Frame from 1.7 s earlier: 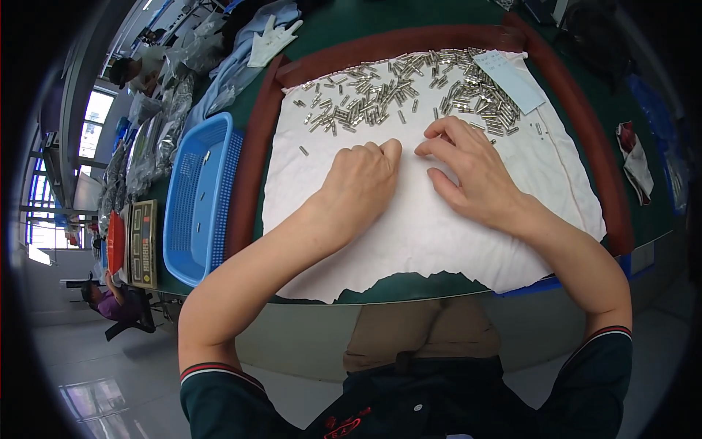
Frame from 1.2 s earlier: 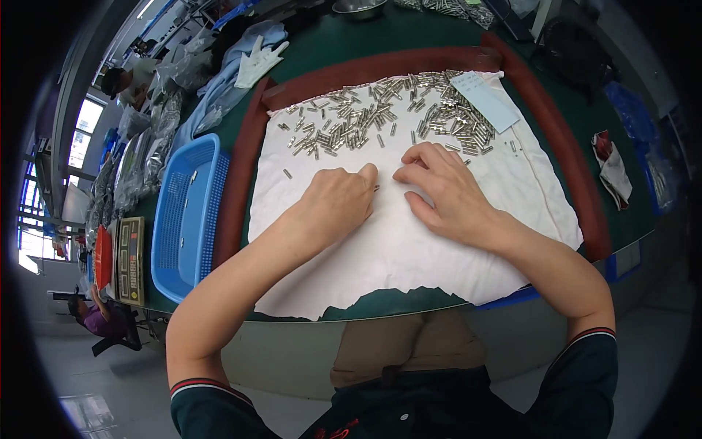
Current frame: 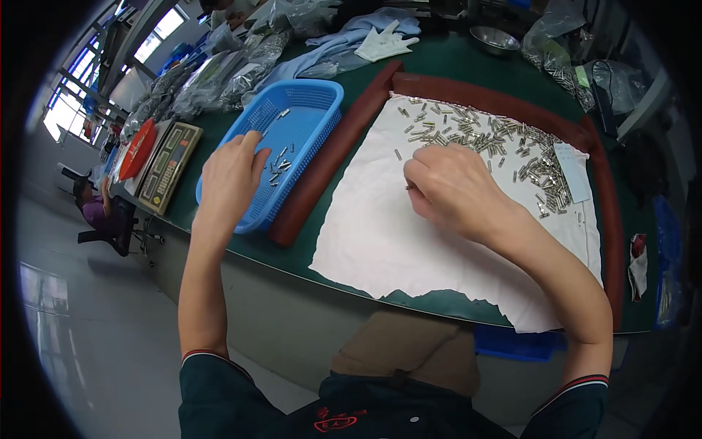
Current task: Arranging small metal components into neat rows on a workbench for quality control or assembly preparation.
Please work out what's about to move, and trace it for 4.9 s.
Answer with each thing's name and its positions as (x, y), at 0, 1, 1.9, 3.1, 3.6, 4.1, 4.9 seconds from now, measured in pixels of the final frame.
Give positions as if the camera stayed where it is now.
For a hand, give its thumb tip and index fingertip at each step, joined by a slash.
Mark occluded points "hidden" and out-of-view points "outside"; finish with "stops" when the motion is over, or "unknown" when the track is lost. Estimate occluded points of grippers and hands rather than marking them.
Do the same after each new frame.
bunch of small metal pins: (279, 168) (278, 143) hidden hidden hidden hidden hidden
bunch of small metal pins: hidden (471, 152) (466, 174) (465, 212) (466, 216) (462, 219) (463, 221)
left hand: (270, 156)/(260, 147) (445, 163)/(441, 143) (456, 174)/(461, 165) (437, 199)/(446, 190) (451, 201)/(449, 190) (452, 194)/(459, 186) (450, 186)/(451, 183)
right hand: (418, 188)/(423, 185) (484, 157)/(472, 146) (475, 185)/(475, 177) (488, 236)/(492, 233) (483, 211)/(480, 204) (481, 201)/(474, 192) (477, 199)/(478, 198)

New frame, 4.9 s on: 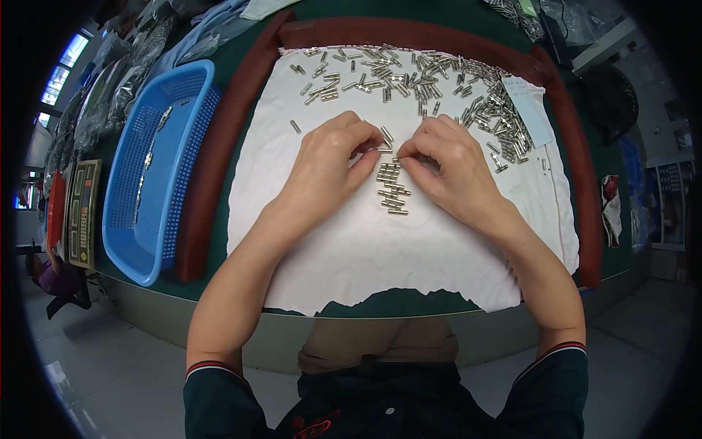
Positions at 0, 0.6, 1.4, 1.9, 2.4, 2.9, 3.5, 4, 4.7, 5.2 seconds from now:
left hand: (369, 152)/(369, 147) (366, 181)/(368, 174) (366, 139)/(383, 126) (371, 150)/(374, 141) (353, 130)/(351, 125) (372, 137)/(383, 125) (364, 162)/(369, 143) (370, 185)/(376, 171) (359, 229)/(388, 210) (355, 228)/(385, 214)
right hand: (407, 161)/(408, 159) (418, 188)/(422, 187) (412, 157)/(425, 151) (395, 128)/(386, 128) (418, 148)/(418, 146) (408, 137)/(403, 129) (416, 154)/(409, 141) (418, 177)/(409, 162) (427, 224)/(413, 206) (433, 226)/(410, 207)

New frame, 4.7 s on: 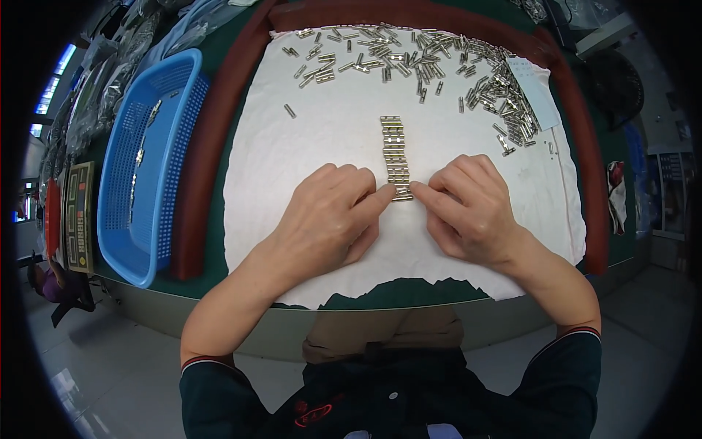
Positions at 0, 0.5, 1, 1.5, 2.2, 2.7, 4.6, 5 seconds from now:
left hand: (361, 215)/(392, 195) (358, 214)/(389, 199) (355, 215)/(388, 193) (348, 201)/(386, 170) (346, 197)/(385, 164) (341, 191)/(381, 152) (356, 167)/(380, 122) (376, 211)/(387, 177)
right hand: (432, 209)/(418, 191) (439, 211)/(415, 192) (438, 206)/(411, 186) (440, 198)/(409, 168) (437, 195)/(408, 161) (437, 190)/(410, 151) (417, 159)/(403, 127) (453, 134)/(440, 113)

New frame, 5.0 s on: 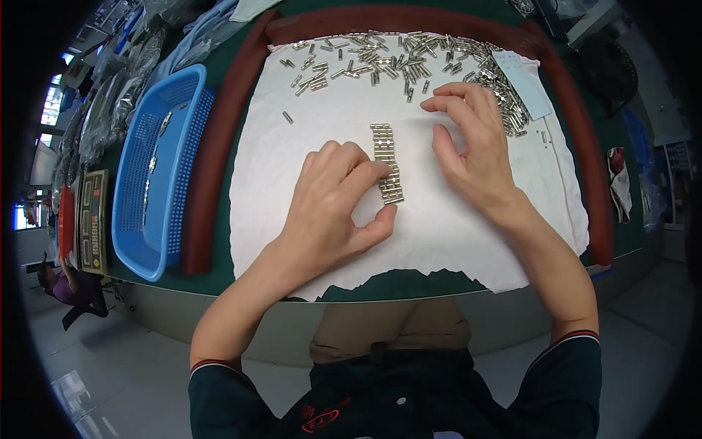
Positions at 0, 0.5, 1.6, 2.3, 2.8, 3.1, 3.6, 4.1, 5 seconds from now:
bunch of small metal pins: (391, 184) (388, 184) hidden hidden hidden (147, 155) (163, 160) (163, 160) hidden
left hand: (371, 207)/(378, 174) (373, 202)/(372, 160) (363, 190)/(370, 178) (376, 179)/(380, 170) (317, 176)/(320, 163) (146, 165)/(138, 164) (309, 155)/(307, 129) (369, 148)/(364, 133) (373, 122)/(366, 114)

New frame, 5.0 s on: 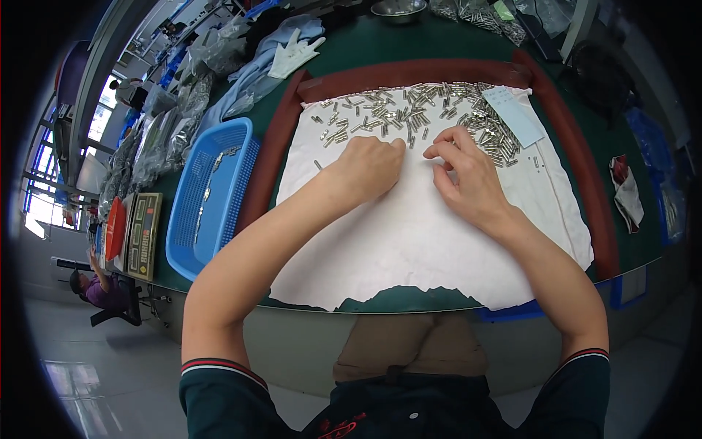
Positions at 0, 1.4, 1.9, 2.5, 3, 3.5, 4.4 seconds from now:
bunch of small metal pins: hidden (341, 131) (344, 132) (379, 171) (392, 203) stops
left hand: (388, 166)/(382, 160) (321, 163)/(319, 136) (336, 142)/(333, 130) (369, 166)/(372, 157) (371, 193)/(379, 181) (369, 194)/(369, 189) (373, 199)/(375, 192)
right hand: (437, 170)/(429, 159) (370, 142)/(364, 133) (350, 137)/(352, 124) (389, 183)/(387, 175) (416, 188)/(414, 183) (408, 190)/(409, 187) (403, 202)/(402, 198)

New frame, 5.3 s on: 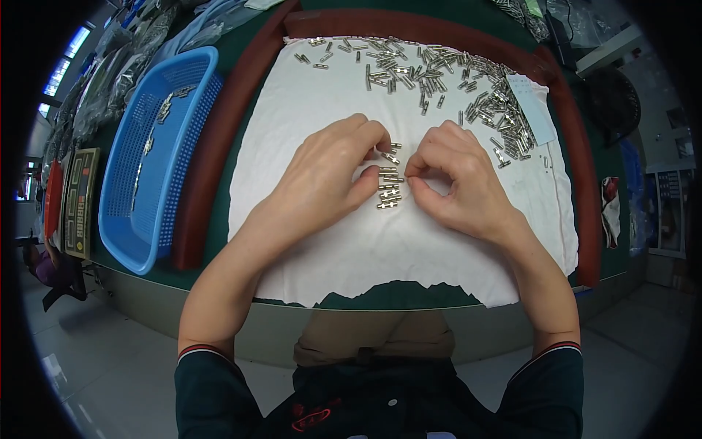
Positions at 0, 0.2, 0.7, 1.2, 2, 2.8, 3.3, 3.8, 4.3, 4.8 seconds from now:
left hand: (368, 173)/(374, 157) (366, 161)/(378, 145) (365, 167)/(376, 157) (365, 168)/(372, 160) (350, 180)/(342, 174) (344, 235)/(380, 206) (329, 222)/(379, 196) (330, 229)/(377, 203) (329, 222)/(378, 188) (319, 211)/(378, 173)
right hand: (415, 182)/(413, 175) (409, 167)/(404, 155) (412, 176)/(414, 174) (411, 174)/(413, 171) (423, 202)/(407, 195) (421, 224)/(399, 205) (423, 214)/(397, 193) (424, 219)/(397, 202) (424, 211)/(396, 191) (424, 200)/(398, 169)

